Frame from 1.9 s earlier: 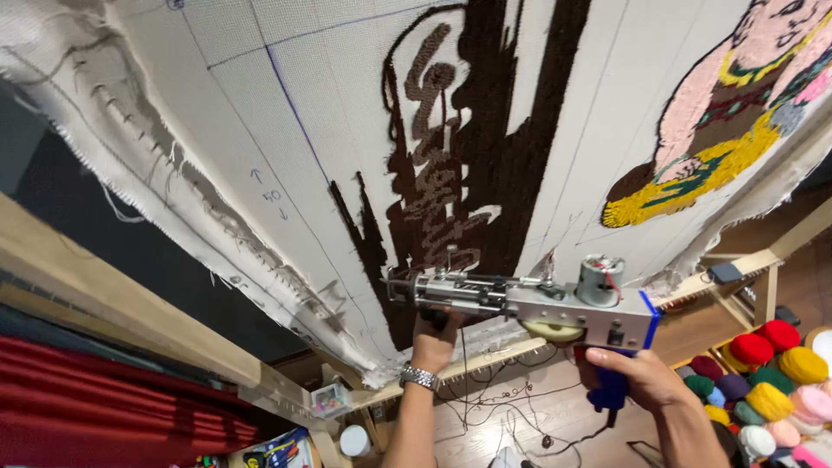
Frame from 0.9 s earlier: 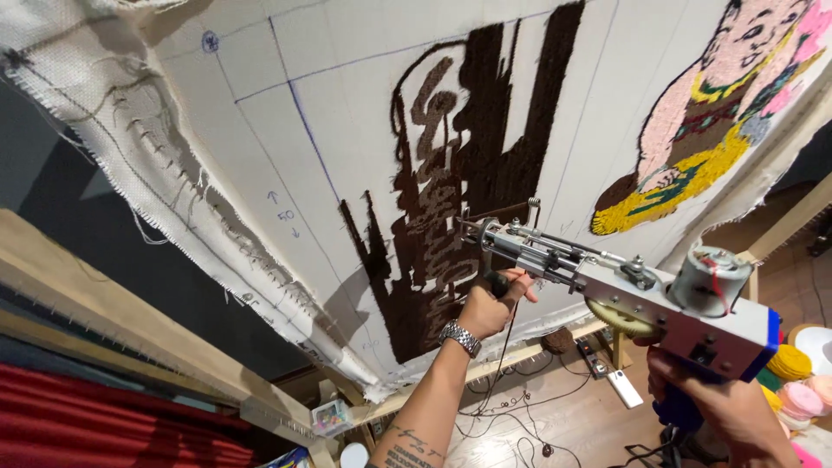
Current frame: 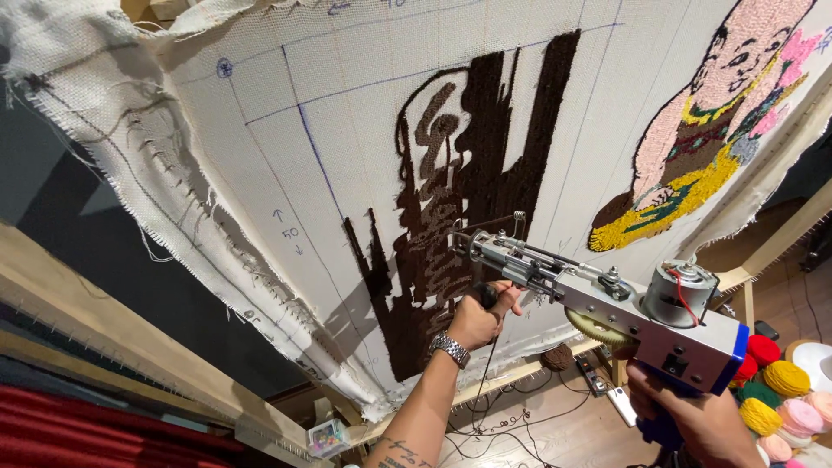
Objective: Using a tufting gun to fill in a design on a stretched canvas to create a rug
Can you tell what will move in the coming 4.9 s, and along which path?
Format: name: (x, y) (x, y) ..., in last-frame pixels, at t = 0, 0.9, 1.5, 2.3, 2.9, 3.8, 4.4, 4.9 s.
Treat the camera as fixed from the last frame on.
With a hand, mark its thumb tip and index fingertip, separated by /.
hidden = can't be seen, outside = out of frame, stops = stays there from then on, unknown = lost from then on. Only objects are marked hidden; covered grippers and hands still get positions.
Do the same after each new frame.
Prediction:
silver and blue tufting gun: (608, 307) (605, 298) (590, 280) (573, 267) (557, 263) (569, 264) (583, 273) (577, 269)
left hand: (515, 289)/(515, 299) (515, 280)/(518, 297) (502, 254)/(508, 262) (494, 246)/(495, 265) (484, 239)/(490, 258) (496, 244)/(497, 258) stops
right hand: (635, 376)/(639, 365) (621, 370)/(613, 346) (602, 352)/(602, 327) (579, 333)/(580, 314) (563, 329)/(569, 316) (586, 333)/(581, 313) (592, 335)/(583, 322) (586, 333)/(580, 320)

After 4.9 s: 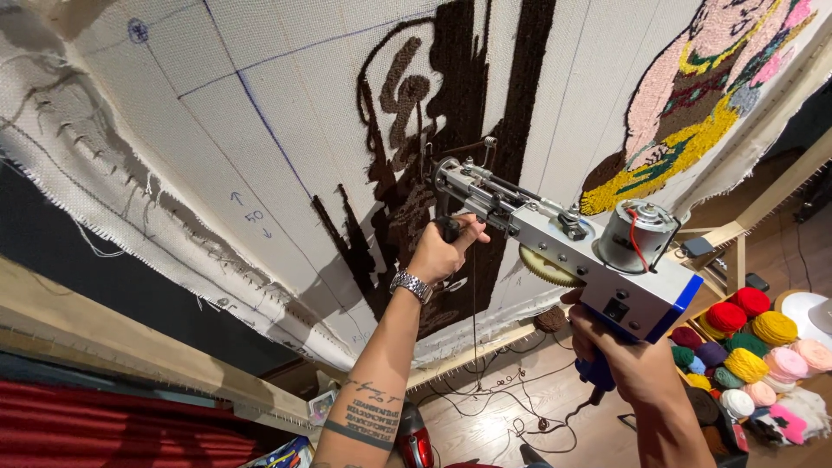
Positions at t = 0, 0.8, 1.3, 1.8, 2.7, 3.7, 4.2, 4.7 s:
silver and blue tufting gun: (567, 247) (528, 219) (515, 220) (520, 214) (523, 205) (542, 209) (608, 229) (620, 237)
left hand: (480, 225)/(482, 234) (458, 202)/(466, 217) (456, 195)/(454, 194) (452, 190)/(453, 198) (452, 178)/(450, 175) (464, 193)/(469, 195) (504, 214)/(517, 216) (514, 234)/(514, 236)
right hand: (575, 318)/(569, 303) (532, 283)/(544, 261) (514, 276)/(530, 305) (513, 267)/(528, 291) (524, 281)/(534, 265) (546, 281)/(541, 262) (616, 310)/(604, 292) (633, 323)/(624, 298)

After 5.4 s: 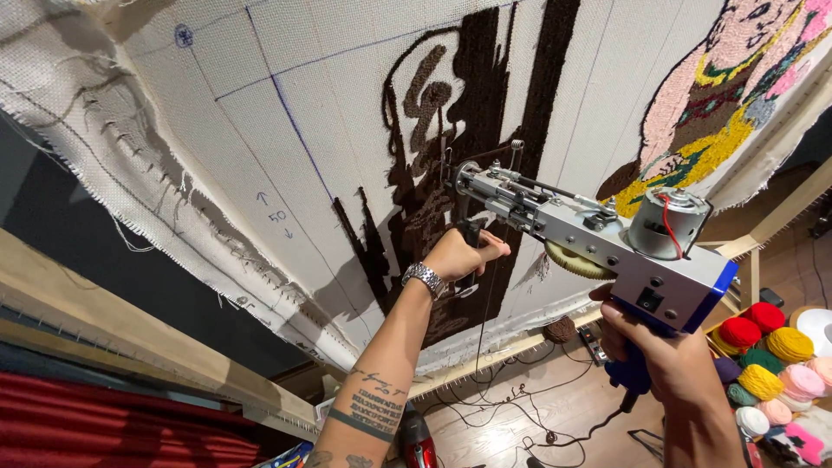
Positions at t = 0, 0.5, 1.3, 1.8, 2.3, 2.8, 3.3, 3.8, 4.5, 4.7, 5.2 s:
silver and blue tufting gun: (595, 242) (582, 234) (532, 222) (528, 223) (534, 227) (535, 219) (536, 213) (545, 210) (546, 219) (541, 210) (544, 202)
left hand: (508, 248)/(489, 271) (501, 240)/(477, 265) (479, 209)/(421, 200) (464, 203)/(476, 215) (443, 229)/(478, 206) (472, 201)/(434, 226) (470, 191)/(439, 225) (439, 213)/(474, 190) (466, 204)/(458, 192) (471, 189)/(431, 218) (471, 175)/(468, 179)
right hand: (605, 311)/(599, 300) (589, 302)/(600, 293) (525, 286)/(529, 289) (530, 291)/(529, 287) (539, 297)/(541, 290) (540, 295)/(547, 280) (542, 289)/(543, 268) (551, 288)/(556, 278) (537, 286)/(535, 264) (540, 287)/(541, 276) (537, 274)/(535, 264)

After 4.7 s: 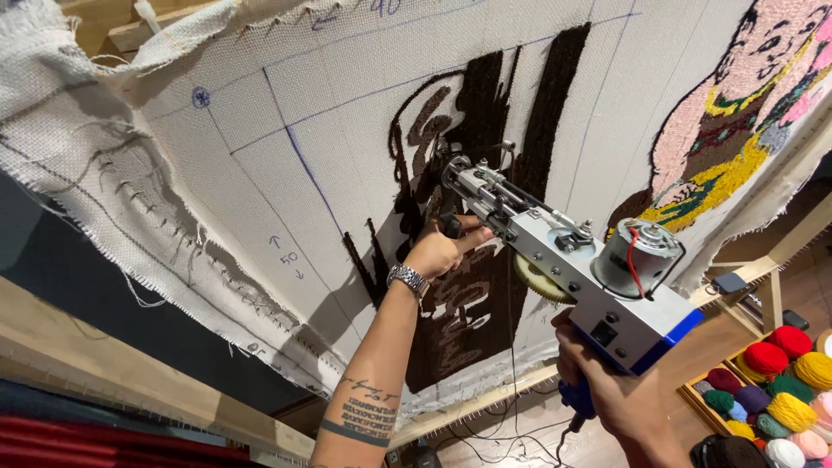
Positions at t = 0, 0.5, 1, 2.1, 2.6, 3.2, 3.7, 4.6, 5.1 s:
silver and blue tufting gun: (564, 257) (568, 250) (576, 246) (705, 312) (688, 327) (640, 313) (631, 308) (572, 293) (631, 297)
left hand: (489, 234)/(447, 262) (489, 222)/(485, 222) (488, 218)/(487, 216) (570, 285)/(574, 287) (568, 323)/(564, 324) (536, 323)/(523, 332) (535, 318)/(522, 317) (518, 278)/(520, 275) (547, 294)/(537, 287)
right hand: (569, 343)/(568, 330) (565, 330)/(563, 318) (569, 327)/(569, 314) (723, 414)/(690, 369) (719, 442)/(690, 400) (662, 406)/(642, 383) (650, 395)/(633, 372) (595, 373)/(604, 322) (651, 372)/(657, 347)

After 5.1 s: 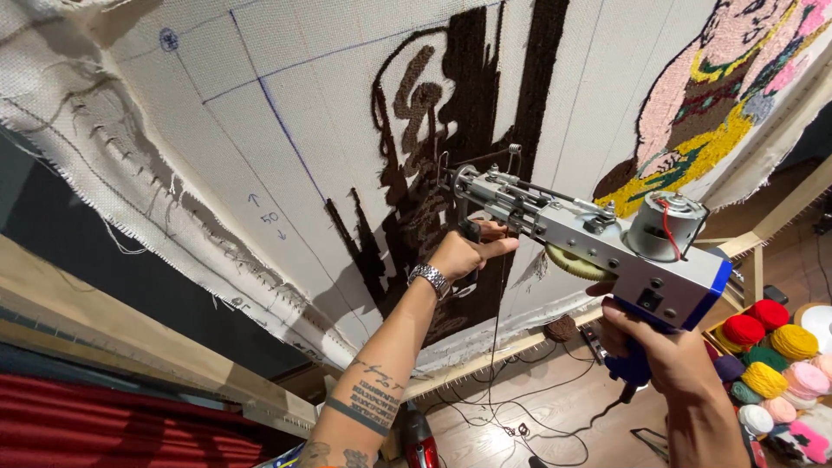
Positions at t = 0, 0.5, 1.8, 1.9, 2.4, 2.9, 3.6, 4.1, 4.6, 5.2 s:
silver and blue tufting gun: (593, 244) (584, 242) (523, 230) (521, 230) (537, 224) (529, 220) (533, 211) (536, 208) (542, 201) (616, 243)
left hand: (515, 243)/(509, 239) (508, 239)/(502, 235) (471, 210)/(447, 238) (473, 209)/(467, 211) (476, 205)/(468, 209) (472, 201)/(431, 222) (467, 193)/(458, 185) (471, 191)/(465, 185) (471, 183)/(466, 180) (521, 225)/(522, 224)
right hand: (606, 311)/(615, 291) (594, 308)/(582, 294) (529, 287)/(532, 273) (526, 286)/(531, 277) (540, 290)/(543, 283) (533, 287)/(531, 271) (540, 280)/(536, 261) (542, 282)/(541, 268) (541, 270)/(535, 262) (625, 314)/(604, 293)

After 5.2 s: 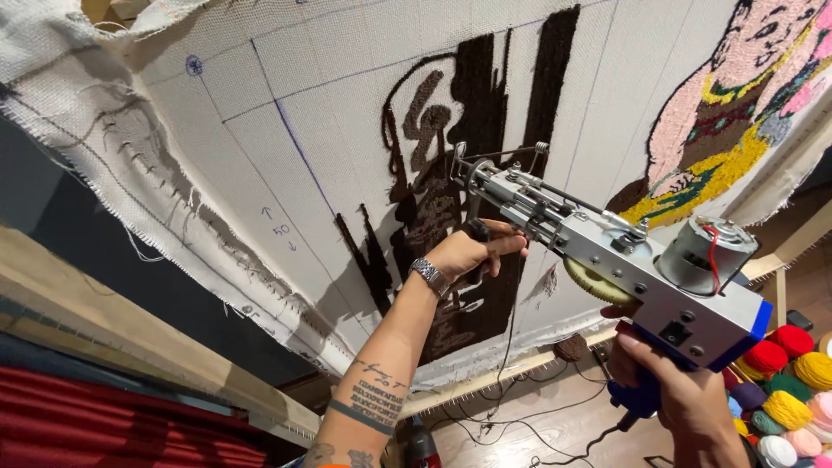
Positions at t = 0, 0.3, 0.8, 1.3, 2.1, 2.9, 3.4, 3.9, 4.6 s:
silver and blue tufting gun: (616, 264) (642, 275) (604, 269) (596, 264) (588, 258) (585, 256) (546, 240) (523, 247) (530, 251)
left hand: (523, 243)/(524, 242) (539, 253)/(536, 253) (513, 267)/(509, 268) (503, 271)/(488, 287) (510, 266)/(508, 256) (506, 262)/(507, 252) (492, 231)/(489, 240) (470, 218)/(435, 246) (465, 222)/(467, 223)
right hand: (624, 336)/(603, 314) (650, 349)/(635, 327) (615, 343)/(625, 339) (607, 336)/(599, 326) (596, 325)/(588, 318) (591, 322)/(596, 321) (551, 302)/(546, 281) (527, 314)/(527, 300) (540, 329)/(548, 314)

